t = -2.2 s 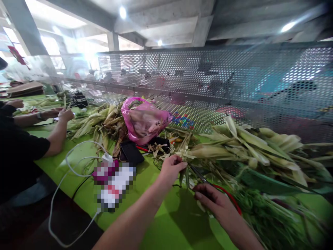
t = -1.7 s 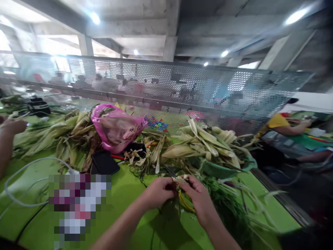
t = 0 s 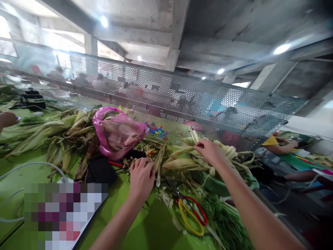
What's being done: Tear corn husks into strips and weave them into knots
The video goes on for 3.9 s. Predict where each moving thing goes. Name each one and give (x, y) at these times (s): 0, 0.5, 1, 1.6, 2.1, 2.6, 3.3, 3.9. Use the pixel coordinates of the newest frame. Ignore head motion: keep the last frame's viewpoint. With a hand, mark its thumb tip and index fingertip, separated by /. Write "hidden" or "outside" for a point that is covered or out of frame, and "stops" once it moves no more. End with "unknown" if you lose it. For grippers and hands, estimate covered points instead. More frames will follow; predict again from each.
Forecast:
pale corn husk with long strips: (198, 144) (186, 166) (178, 169) (182, 168) (168, 165) (163, 163) (174, 177) (177, 173)
left hand: (152, 169)/(156, 165) (174, 180)/(169, 162) (176, 183)/(175, 182) (177, 182)/(175, 187) (167, 177)/(166, 182) (167, 181)/(167, 178) (176, 187)/(173, 187) (174, 187)/(174, 187)
right hand: (195, 146)/(197, 148) (206, 150)/(207, 149) (193, 157)/(192, 155) (180, 174)/(180, 174) (250, 173)/(253, 178) (195, 192)/(199, 193) (176, 187)/(176, 188) (175, 187)/(176, 188)

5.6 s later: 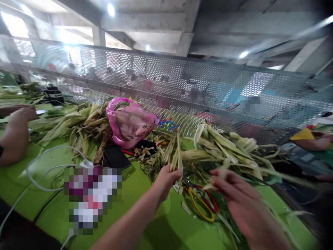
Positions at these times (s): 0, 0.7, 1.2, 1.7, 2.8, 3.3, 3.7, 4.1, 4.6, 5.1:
pale corn husk with long strips: (176, 157) (189, 163) (186, 172) (189, 170) (189, 171) (176, 170) (178, 170) (188, 175) (191, 173) (177, 170)
left hand: (184, 171)/(179, 174) (187, 173)/(188, 173) (192, 177)/(184, 175) (188, 179)/(186, 180) (186, 179)/(186, 180) (173, 168)/(171, 170) (182, 172)/(179, 175) (188, 179)/(186, 178) (188, 182)/(186, 180) (178, 167)/(173, 170)
right hand: (222, 185)/(219, 180) (193, 175)/(192, 174) (188, 179)/(190, 180) stops

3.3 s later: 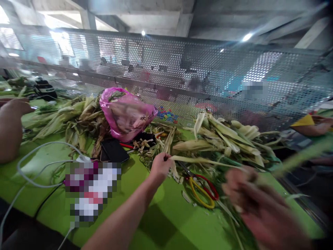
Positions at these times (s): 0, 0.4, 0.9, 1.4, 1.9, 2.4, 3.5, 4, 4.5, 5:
pale corn husk with long strips: (176, 160) (179, 160) (189, 165) (192, 163) (177, 161) (178, 157) (182, 161) (170, 157) (172, 159) (174, 161)
left hand: (173, 159)/(172, 161) (183, 163)/(179, 165) (189, 169)/(187, 168) (188, 172)/(187, 170) (179, 158)/(173, 161) (183, 161)/(179, 162) (191, 165)/(197, 170) (169, 147)/(174, 152) (169, 147)/(173, 152) (177, 153)/(179, 155)

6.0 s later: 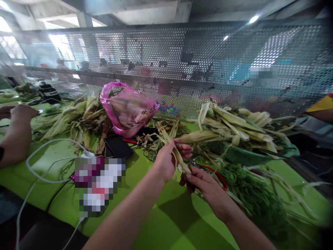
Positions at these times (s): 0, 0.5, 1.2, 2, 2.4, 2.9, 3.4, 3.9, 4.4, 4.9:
pale corn husk with long strips: (175, 152) (177, 156) (179, 154) (180, 154) (195, 160) (194, 172) (198, 168) (199, 168) (174, 140) (172, 140)
narrow corn husk strip: hidden hidden hidden hidden (205, 141) (224, 156) (220, 162) (219, 161) (204, 185) (198, 146)
left hand: (175, 140)/(182, 141) (177, 140)/(182, 145) (186, 147)/(190, 151) (189, 148)/(191, 154) (199, 168)/(199, 172) (194, 173)/(192, 174) (207, 167)/(216, 166) (206, 163)/(202, 173) (180, 140)/(178, 147) (174, 138)/(173, 144)
right hand: (184, 172)/(184, 179) (179, 174)/(176, 181) (188, 170)/(188, 174) (186, 173)/(188, 174) (202, 164)/(197, 158) (215, 159)/(214, 160) (204, 164)/(203, 163) (207, 164)/(206, 163) (217, 180)/(208, 178) (203, 142)/(202, 141)

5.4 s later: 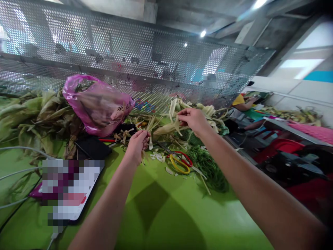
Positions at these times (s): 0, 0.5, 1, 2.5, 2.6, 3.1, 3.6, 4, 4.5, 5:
pale corn husk with long strips: (148, 131) (147, 130) (148, 129) (136, 121) (132, 119) (152, 156) (163, 145) (162, 152) (161, 145) (165, 150)
thin green thread: hidden hidden hidden hidden (202, 153) (161, 139) (167, 145) (168, 150) (168, 146) (166, 150)
left hand: (150, 130)/(149, 136) (149, 130)/(148, 135) (150, 130)/(149, 136) (140, 124)/(139, 129) (136, 123)/(135, 128) (162, 135)/(160, 142) (166, 143)/(165, 148) (164, 151)/(165, 157) (166, 140)/(165, 146) (166, 153)/(167, 157)
right hand: (176, 115)/(177, 115) (186, 147)/(184, 147) (193, 150)/(191, 151) (198, 152)/(197, 154) (201, 152)/(200, 155) (166, 146)/(162, 138) (171, 143)/(170, 144) (174, 149)/(172, 151) (171, 146)/(169, 147) (171, 149)/(168, 151)

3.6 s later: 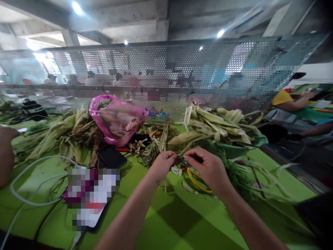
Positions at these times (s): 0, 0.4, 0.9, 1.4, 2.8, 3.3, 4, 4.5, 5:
pale corn husk with long strips: (176, 158) (176, 166) (174, 158) (179, 164) (183, 167) (178, 160) (180, 159) (179, 154) (187, 159)
thin green thread: (181, 158) (182, 163) (181, 159) (180, 164) (184, 165) (178, 160) (180, 160) (179, 155) (186, 160)
left hand: (179, 156)/(178, 162) (178, 164)/(180, 171) (178, 153)/(178, 159) (181, 167)/(182, 171) (182, 171)/(185, 175) (174, 160)/(176, 163) (176, 161)/(179, 163) (179, 155)/(177, 160) (186, 165)/(183, 161)
right hand: (186, 156)/(185, 158) (189, 163)/(187, 165) (185, 159)/(183, 160) (186, 163)/(182, 165) (186, 162)/(184, 165) (181, 163)/(179, 166) (183, 162)/(179, 162) (180, 158)/(179, 157) (188, 156)/(191, 161)

